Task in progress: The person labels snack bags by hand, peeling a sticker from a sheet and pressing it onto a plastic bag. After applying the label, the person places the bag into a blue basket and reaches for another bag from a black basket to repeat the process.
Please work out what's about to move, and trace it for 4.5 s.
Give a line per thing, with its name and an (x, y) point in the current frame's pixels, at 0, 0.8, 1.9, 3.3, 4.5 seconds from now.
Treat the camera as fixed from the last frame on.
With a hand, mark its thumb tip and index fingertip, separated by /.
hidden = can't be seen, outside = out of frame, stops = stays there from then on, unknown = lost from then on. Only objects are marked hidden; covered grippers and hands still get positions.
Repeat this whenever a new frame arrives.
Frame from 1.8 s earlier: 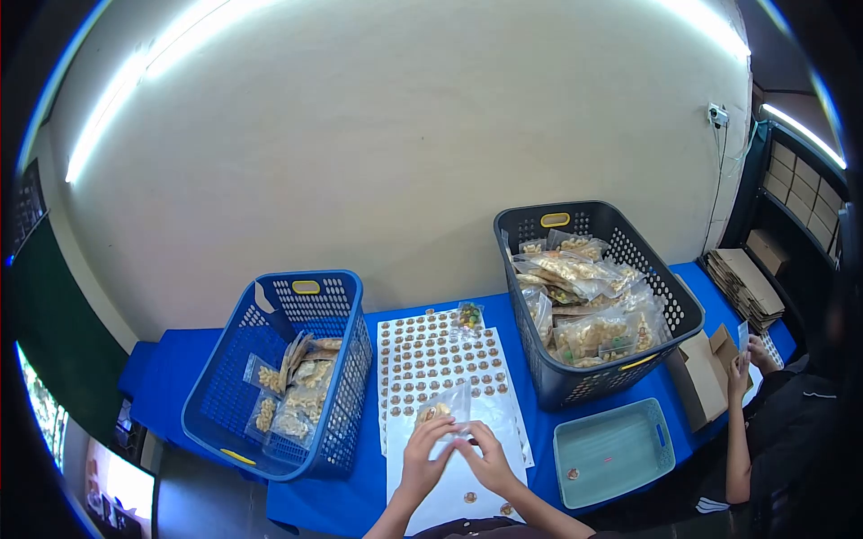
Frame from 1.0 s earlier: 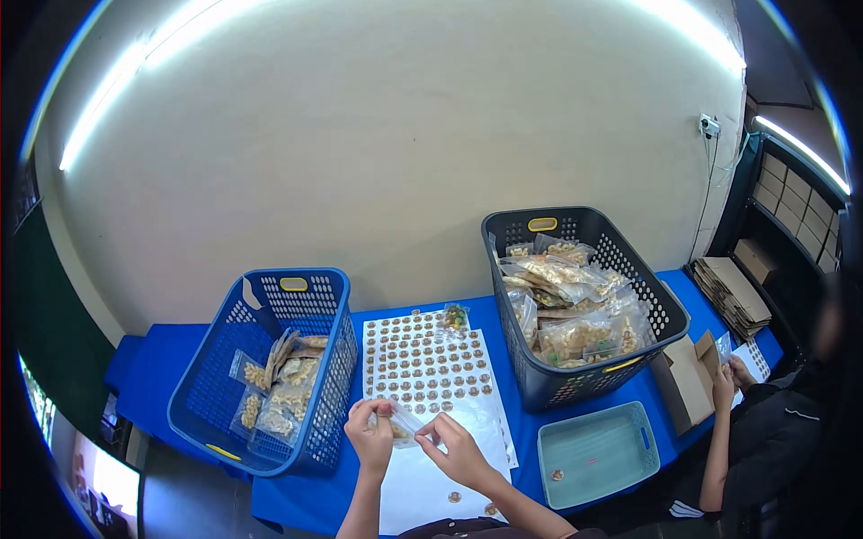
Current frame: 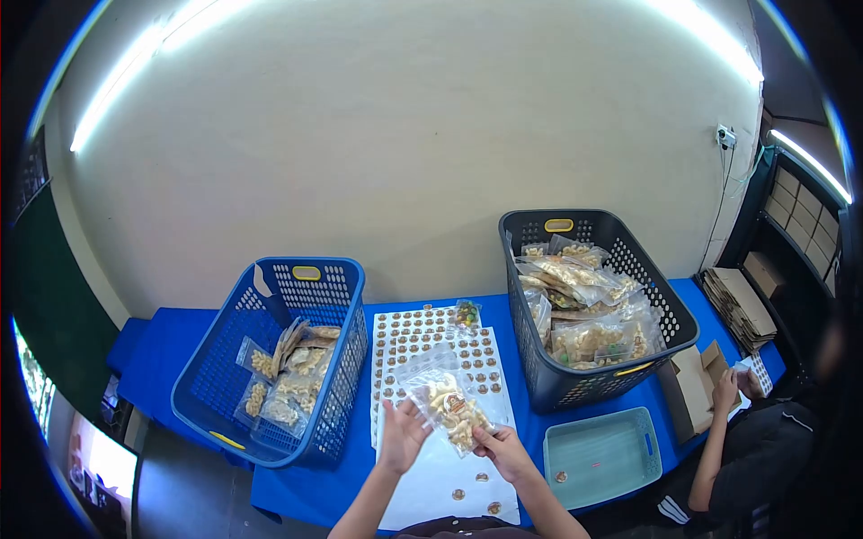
clear bag of cashews: (446, 402) (436, 420) (586, 353) hidden hidden
clear bag of colorful candies: (467, 314) (467, 314) (467, 314) (556, 340) (558, 345)
left hand: (400, 398)/(428, 392) (433, 416)/(444, 414) (425, 436)/(416, 425) (388, 441)/(390, 437) (318, 378)/(319, 376)
right hand: (473, 434)/(467, 442) (474, 440)/(477, 458) (460, 357)/(458, 358) (596, 348)/(596, 344) (449, 478)/(456, 468)

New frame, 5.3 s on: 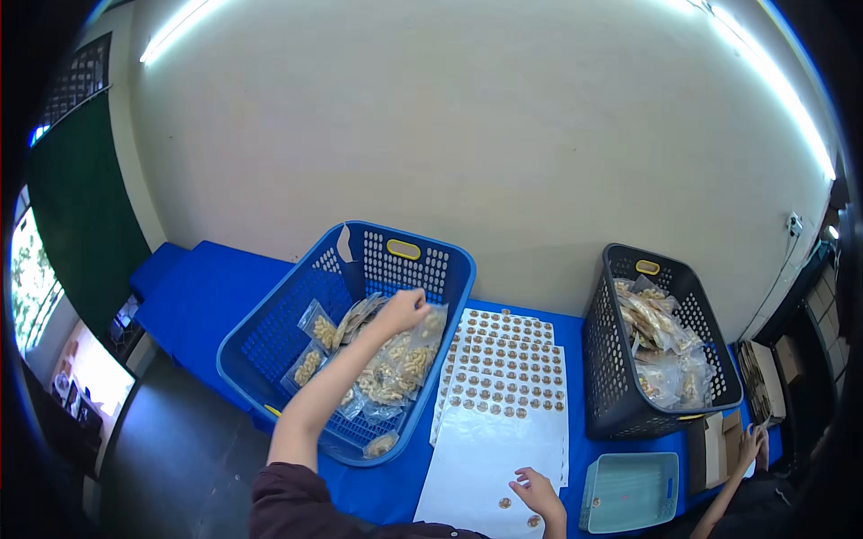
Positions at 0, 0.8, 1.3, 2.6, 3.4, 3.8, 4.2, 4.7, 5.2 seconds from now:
clear bag of cashews: (423, 331) (497, 445) (476, 450) (422, 437) (443, 442) (493, 437) (503, 443) stops
round brown sticker: hidden (538, 414) (538, 414) (522, 413) (516, 429) (525, 455) (507, 457) stops
left hand: (425, 309)/(419, 308) (425, 407)/(459, 409) (449, 423)/(452, 408) (425, 451)/(417, 433) (452, 460)/(445, 439) (494, 455)/(494, 442) (493, 453)/(499, 450) stops
right hand: (511, 485)/(518, 475) (513, 482)/(506, 468) (495, 491)/(484, 480) (517, 428)/(519, 416) (521, 428)/(519, 420) (538, 454)/(539, 446) (521, 460)/(538, 445) (515, 461)/(534, 451) (513, 458)/(540, 443)

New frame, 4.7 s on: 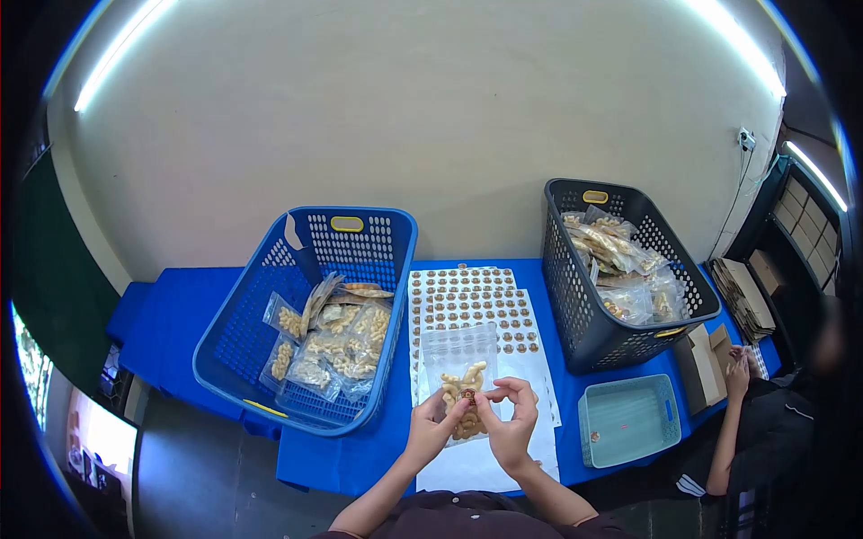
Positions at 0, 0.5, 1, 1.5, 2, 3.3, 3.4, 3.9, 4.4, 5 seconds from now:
clear bag of cashews: (461, 384) (461, 384) (472, 392) (484, 397) (503, 406) (551, 408) (550, 410) (567, 401) (591, 409) (579, 401)
round brown sticker: (468, 398) (467, 396) (476, 401) (486, 406) hidden hidden hidden hidden hidden hidden
left hand: (465, 403)/(462, 397) (464, 400)/(463, 392) (469, 408)/(472, 401) (484, 417)/(481, 403) (499, 426)/(500, 413) (548, 417)/(544, 429) (546, 422)/(544, 431) (569, 421)/(564, 418) (590, 430)/(583, 427) (582, 415)/(575, 408)
right hand: (480, 399)/(497, 385) (479, 397)/(502, 377) (485, 392)/(477, 393) (493, 398)/(491, 405) (509, 407)/(507, 409) (556, 428)/(550, 420) (555, 433)/(549, 421) (576, 423)/(569, 420) (593, 417)/(592, 416) (586, 404)/(581, 400)

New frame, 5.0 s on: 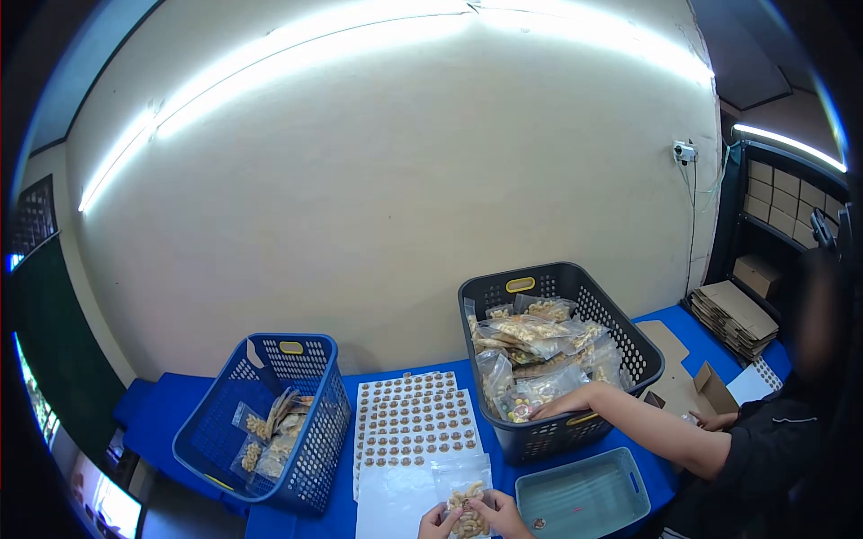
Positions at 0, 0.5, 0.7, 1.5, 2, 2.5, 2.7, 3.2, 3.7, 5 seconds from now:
clear bag of cashews: (464, 497) (458, 485) (459, 482) (462, 452) (454, 473) (460, 481) (460, 482) (422, 469) (442, 468) (413, 497)
left hand: (460, 510)/(461, 503) (454, 498)/(458, 499) (455, 496)/(458, 496) (452, 462)/(456, 462) (428, 460)/(431, 458) (452, 473)/(454, 472) (454, 473)/(454, 473) (406, 451)/(407, 457) (419, 453)/(422, 453) (391, 469)/(398, 478)
right hand: (472, 500)/(471, 496) (466, 502)/(465, 495) (466, 496)/(463, 488) (467, 478)/(465, 471) (461, 485)/(460, 478) (479, 472)/(477, 467) (463, 475)/(466, 472) (439, 479)/(444, 476) (462, 475)/(465, 479) (433, 510)/(446, 509)

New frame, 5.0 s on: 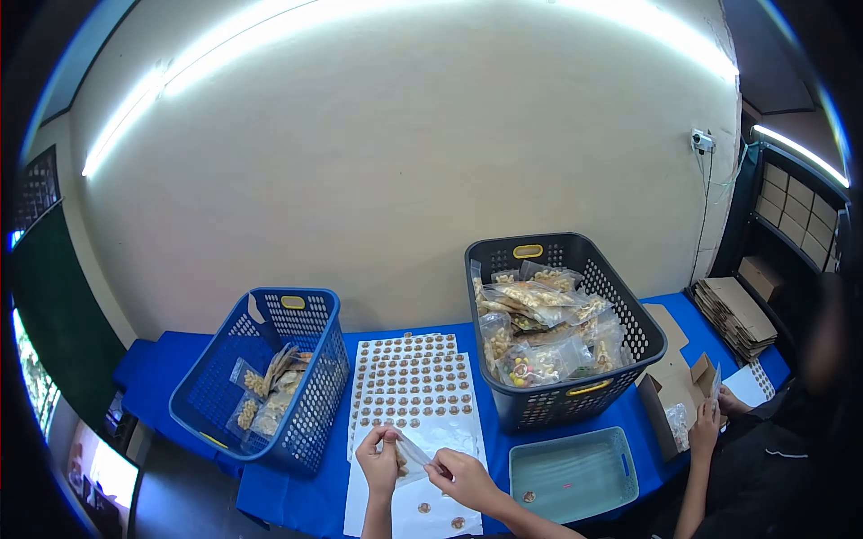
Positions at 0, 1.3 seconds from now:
clear bag of cashews: (409, 458) (397, 472)
left hand: (388, 428)/(394, 438) (363, 453)/(371, 440)
right hand: (428, 473)/(441, 473) (432, 488)/(427, 491)

